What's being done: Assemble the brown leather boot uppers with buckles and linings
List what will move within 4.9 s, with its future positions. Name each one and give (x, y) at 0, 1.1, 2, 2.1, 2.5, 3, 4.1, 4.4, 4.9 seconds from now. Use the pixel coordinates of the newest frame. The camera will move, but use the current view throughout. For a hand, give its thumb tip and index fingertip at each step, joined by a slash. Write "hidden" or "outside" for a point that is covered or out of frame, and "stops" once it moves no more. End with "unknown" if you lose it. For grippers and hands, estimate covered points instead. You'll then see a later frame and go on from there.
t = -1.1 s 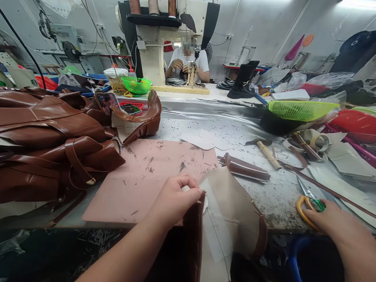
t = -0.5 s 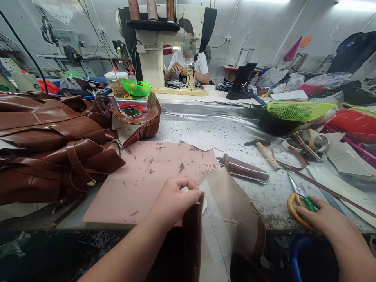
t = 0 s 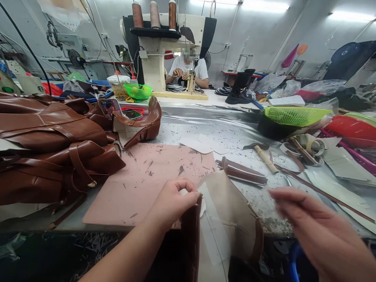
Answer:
brown leather boot upper with beige lining: (214, 235) (206, 235) (206, 237) (206, 238) (207, 237) (207, 235) (210, 238) stops
left hand: (200, 195)/(192, 199) (196, 196)/(189, 202) (201, 201)/(195, 207) (202, 203)/(196, 208) (201, 200)/(194, 204) (200, 200)/(193, 204) (204, 202)/(198, 208) (203, 201)/(199, 208) (204, 206)/(201, 210)

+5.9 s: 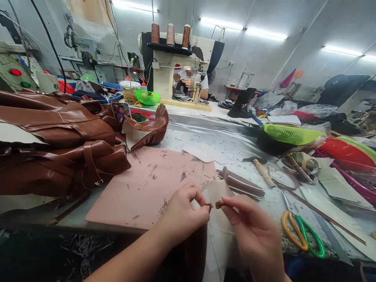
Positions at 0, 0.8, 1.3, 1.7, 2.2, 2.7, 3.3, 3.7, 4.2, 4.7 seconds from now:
left hand: (206, 208)/(204, 211) (208, 210)/(207, 214) (210, 210)/(210, 215) (210, 209)/(212, 214) (209, 208)/(209, 212) (209, 208)/(208, 212) (207, 206)/(205, 209) (207, 206)/(205, 209) (208, 207)/(207, 210) (209, 207)/(209, 210)
right hand: (225, 209)/(222, 201) (220, 202)/(218, 195) (221, 204)/(216, 196) (221, 202)/(216, 194) (221, 201)/(218, 194) (213, 203)/(211, 213) (248, 243)/(247, 243) (225, 208)/(221, 206) (222, 208)/(220, 202) (220, 204)/(219, 197)

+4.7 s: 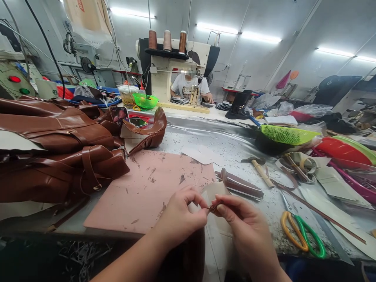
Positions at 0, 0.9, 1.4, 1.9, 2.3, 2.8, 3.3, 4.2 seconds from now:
small zipper slider with brown pull tab: (213, 207) (210, 212) (210, 209) (210, 207) (210, 207) (209, 207) (210, 206) (200, 197)
left hand: (207, 210)/(207, 213) (208, 209)/(203, 216) (209, 206)/(204, 212) (206, 211)/(203, 211) (206, 209)/(204, 212) (206, 206)/(202, 208) (207, 203)/(203, 207) (201, 196)/(194, 199)
right hand: (218, 207)/(217, 200) (216, 212)/(210, 207) (213, 209)/(208, 201) (213, 206)/(209, 198) (213, 206)/(208, 198) (214, 209)/(207, 200) (213, 207)/(207, 199) (271, 216)/(237, 216)

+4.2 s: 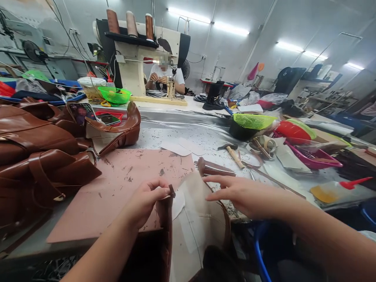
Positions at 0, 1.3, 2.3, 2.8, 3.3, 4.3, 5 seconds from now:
brown leather boot upper with beige lining: (187, 231) (192, 237) (185, 241) (186, 240) stops
small zipper slider with brown pull tab: (172, 191) (179, 197) (180, 198) (181, 199) (183, 201) (186, 201) (188, 205)
left hand: (173, 190)/(167, 193) (178, 197)/(172, 199) (178, 198)/(175, 200) (182, 198)/(177, 200) (183, 200)/(179, 202) (185, 200)/(181, 203) (186, 202)/(183, 206)
right hand: (235, 195)/(208, 201) (212, 206)/(206, 216) (189, 205)/(186, 202) (191, 205)/(188, 201) (193, 204)/(191, 203) (194, 208)/(195, 203) (195, 206)/(189, 205)

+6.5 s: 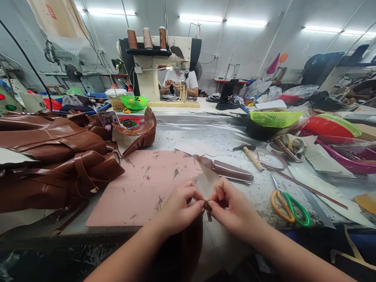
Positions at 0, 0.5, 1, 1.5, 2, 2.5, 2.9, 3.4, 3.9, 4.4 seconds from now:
brown leather boot upper with beige lining: (206, 237) (203, 236) (203, 235) (205, 235) (206, 234) (207, 234) (201, 231) stops
small zipper slider with brown pull tab: (207, 209) (202, 207) (203, 205) (207, 206) (206, 203) (210, 206) (202, 204) (201, 203) (199, 200) (200, 199)
left hand: (202, 203)/(203, 209) (200, 199)/(199, 204) (200, 197)/(198, 203) (201, 199)/(201, 206) (201, 193)/(201, 203) (206, 204)/(205, 208) (201, 199)/(199, 200) (200, 196)/(196, 199) (195, 196)/(196, 198) (195, 197)/(195, 201)
right hand: (211, 202)/(223, 201) (211, 206)/(211, 202) (213, 204)/(210, 201) (213, 205)/(216, 203) (210, 198)/(206, 202) (212, 196)/(209, 203) (207, 195)/(208, 195) (208, 206)/(199, 199) (207, 204)/(204, 210) (207, 201)/(206, 214)

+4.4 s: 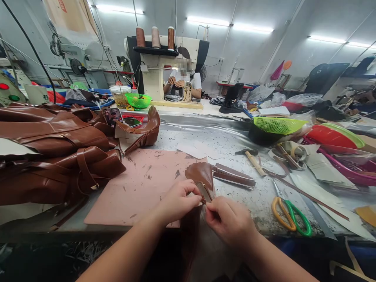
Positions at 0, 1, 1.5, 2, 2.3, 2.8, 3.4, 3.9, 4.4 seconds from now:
brown leather boot upper with beige lining: (203, 234) (202, 234) (204, 234) (208, 230) (205, 227) (205, 223) (203, 225) (202, 225) (200, 224)
small zipper slider with brown pull tab: (204, 201) (205, 198) (209, 195) (205, 184) (206, 188) (205, 190) (203, 192) stops
left hand: (199, 200)/(199, 203) (198, 201)/(197, 203) (206, 204)/(204, 207) (206, 204)/(207, 206) (204, 206)/(204, 209) (203, 198)/(205, 201) (202, 197)/(200, 202) (199, 195)/(200, 201) (195, 201)/(199, 199)
right hand: (211, 204)/(210, 217) (212, 198)/(211, 202) (210, 190)/(214, 195) (207, 182)/(212, 187) (210, 186)/(211, 185) (208, 190)/(201, 185) (206, 191)/(196, 187) (204, 193)/(197, 189) (204, 192)/(196, 189)

